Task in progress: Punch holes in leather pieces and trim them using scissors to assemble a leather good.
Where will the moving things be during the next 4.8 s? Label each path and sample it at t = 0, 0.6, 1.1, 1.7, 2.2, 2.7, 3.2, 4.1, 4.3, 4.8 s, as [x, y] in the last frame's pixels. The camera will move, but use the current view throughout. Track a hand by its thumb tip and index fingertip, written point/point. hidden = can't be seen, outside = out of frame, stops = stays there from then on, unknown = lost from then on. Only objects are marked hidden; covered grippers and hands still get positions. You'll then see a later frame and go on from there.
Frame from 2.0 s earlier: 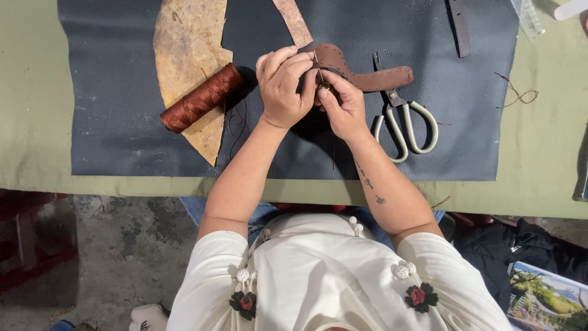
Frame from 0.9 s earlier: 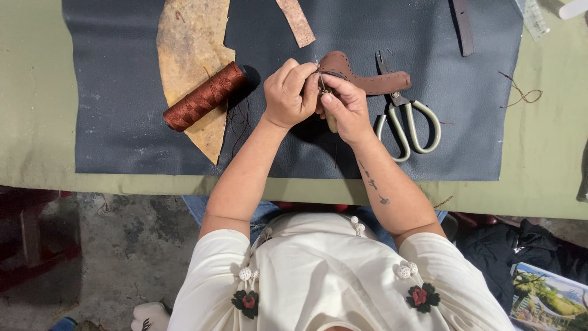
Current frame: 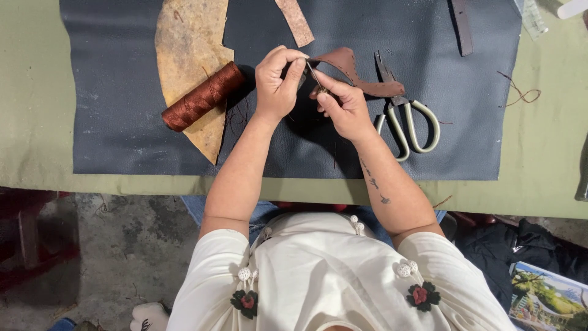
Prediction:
wooden-handled awl: [322, 90] [326, 107] [326, 89] [322, 89] [319, 90] [318, 90] [319, 94] [324, 88] [326, 87] [332, 85]
left hand: [300, 58]/[306, 62] [298, 55]/[302, 62] [307, 57]/[303, 56] [299, 58]/[303, 59] [298, 55]/[301, 59] [295, 55]/[296, 63] [296, 61]/[294, 67] [303, 61]/[304, 63] [302, 62]/[304, 66] [306, 64]/[307, 68]
right hand: [319, 95]/[315, 73] [321, 93]/[308, 72] [321, 91]/[319, 67] [318, 94]/[318, 70] [318, 95]/[312, 71] [317, 96]/[310, 70] [319, 99]/[307, 74] [321, 91]/[314, 73] [323, 89]/[315, 73] [327, 85]/[321, 71]

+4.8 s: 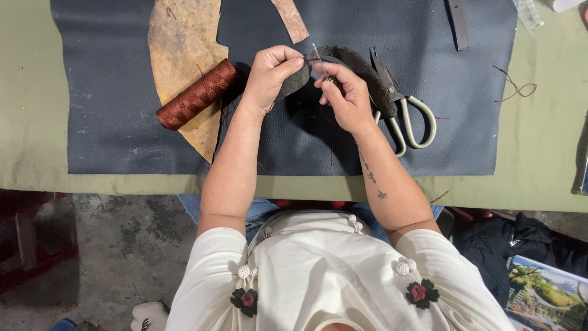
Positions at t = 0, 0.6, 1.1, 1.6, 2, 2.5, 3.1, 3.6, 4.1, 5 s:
brown stitched leather strap: [340, 53] [336, 38] [331, 49] [323, 64] [306, 37] [296, 42] [300, 43] [295, 44] [298, 40] [300, 45]
wooden-handled awl: [329, 81] [340, 86] [346, 88] [349, 82] [332, 72] [312, 83] [312, 83] [309, 85] stops
left hand: [303, 60]/[304, 64] [303, 54]/[314, 55] [302, 64]/[311, 37] [310, 68]/[312, 67] [281, 46]/[287, 36] [284, 51]/[293, 37] [288, 52]/[296, 46] [293, 49]/[293, 52] [290, 48]/[292, 53] [285, 52]/[292, 52]
right hand: [325, 81]/[318, 66] [315, 87]/[324, 64] [331, 79]/[333, 78] [336, 77]/[332, 72] [325, 76]/[331, 48] [310, 89]/[305, 64] [310, 88]/[306, 65] [308, 90]/[302, 64] [306, 92]/[300, 66] [303, 89]/[300, 64]

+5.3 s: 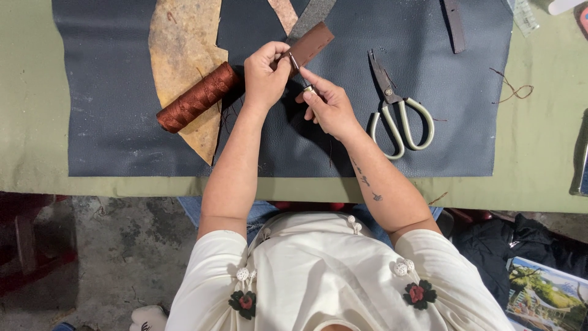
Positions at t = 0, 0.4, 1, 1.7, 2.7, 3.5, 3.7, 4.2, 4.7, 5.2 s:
brown stitched leather strap: [301, 50] [302, 50] [301, 45] [305, 44] [284, 43] [300, 60] [300, 59] [278, 56] [269, 55] [263, 55]
wooden-handled awl: [308, 89] [309, 89] [309, 92] [310, 95] [314, 85] [321, 83] [320, 84] stops
left hand: [287, 58]/[293, 58] [287, 61]/[297, 55] [295, 54]/[296, 57] [298, 61]/[299, 66] [283, 59]/[288, 61] [306, 58]/[313, 54] [311, 62]/[313, 51] [306, 59]/[306, 62] [299, 55]/[300, 61] [296, 56]/[297, 58]
right hand: [304, 93]/[301, 69] [305, 93]/[303, 68] [302, 94]/[299, 68] [302, 94]/[301, 71] [310, 88]/[307, 75] [318, 84]/[320, 56] [315, 87]/[318, 59] [313, 87]/[314, 62] [310, 87]/[310, 65] [309, 88]/[308, 66]

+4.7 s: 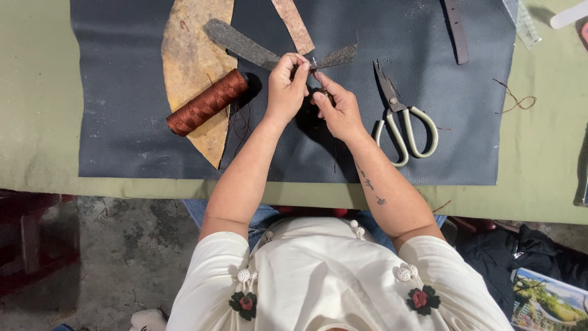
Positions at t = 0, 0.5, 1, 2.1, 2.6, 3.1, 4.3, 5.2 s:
brown stitched leather strap: [276, 63] [270, 62] [272, 63] [305, 65] [315, 69] [308, 83] [302, 88] [296, 93]
wooden-handled awl: [326, 94] [322, 93] [323, 91] [336, 85] [329, 84] [325, 87] [319, 92] [318, 90]
left hand: [305, 63]/[306, 69] [302, 64]/[303, 65] [309, 66]/[304, 67] [286, 51]/[294, 53] [307, 68]/[309, 68] [310, 67]/[311, 67] [309, 70]/[308, 72] [299, 63]/[297, 68]
right hand: [315, 94]/[316, 72] [314, 95]/[313, 73] [317, 93]/[314, 74] [328, 86]/[328, 68] [330, 85]/[326, 68] [330, 87]/[322, 70] [316, 95]/[313, 77] [316, 96]/[311, 79]

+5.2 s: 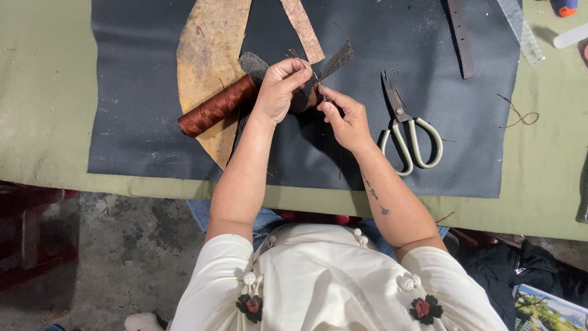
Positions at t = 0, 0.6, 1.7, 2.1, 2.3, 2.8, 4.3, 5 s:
brown stitched leather strap: [305, 100] [307, 103] [309, 109] [308, 110] [308, 110] [309, 110] [316, 109] [321, 94]
wooden-handled awl: [326, 98] [330, 101] [331, 110] [334, 109] [334, 109] [335, 107] [345, 91] [333, 108]
left hand: [310, 71]/[307, 77] [315, 76]/[309, 82] [317, 89]/[308, 93] [319, 89]/[313, 87] [322, 90]/[316, 89] [325, 86]/[318, 89] [308, 68]/[302, 57] [317, 78]/[318, 80]
right hand: [324, 104]/[320, 88] [329, 106]/[325, 91] [330, 114]/[322, 108] [334, 109]/[326, 107] [331, 109]/[327, 108] [332, 107]/[327, 106] [345, 93]/[341, 92] [326, 111]/[325, 88]

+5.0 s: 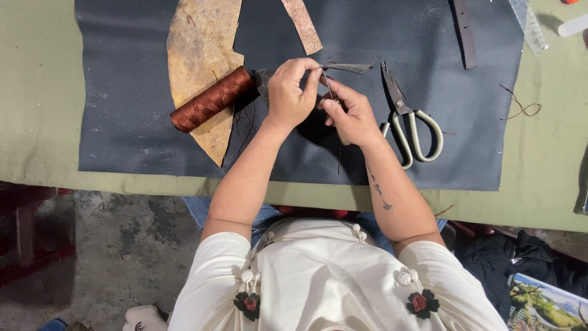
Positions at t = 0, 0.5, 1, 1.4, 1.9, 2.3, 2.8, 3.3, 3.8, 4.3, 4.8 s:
brown stitched leather strap: [320, 85] [307, 93] [307, 91] [314, 88] [309, 86] [309, 87] [309, 82] [311, 86] [313, 88] stops
wooden-handled awl: [333, 99] [333, 100] [335, 115] [328, 103] [325, 102] [323, 101] [321, 101] [327, 97] [330, 92] [333, 93] [354, 84]
left hand: [316, 68]/[317, 71] [309, 66]/[309, 72] [311, 65]/[310, 71] [316, 64]/[315, 67] [310, 60]/[309, 67] [306, 62]/[307, 66] [306, 61]/[306, 68] [311, 60]/[315, 65] [313, 65]/[318, 65] [316, 69]/[321, 71] [316, 70]/[320, 71]
right hand: [325, 103]/[324, 78] [322, 102]/[321, 72] [327, 98]/[318, 74] [319, 103]/[319, 72] [315, 103]/[316, 74] [316, 105]/[316, 76] [315, 105]/[316, 75] [318, 101]/[323, 73] [321, 95]/[326, 70] [323, 95]/[327, 71] [343, 82]/[353, 58]

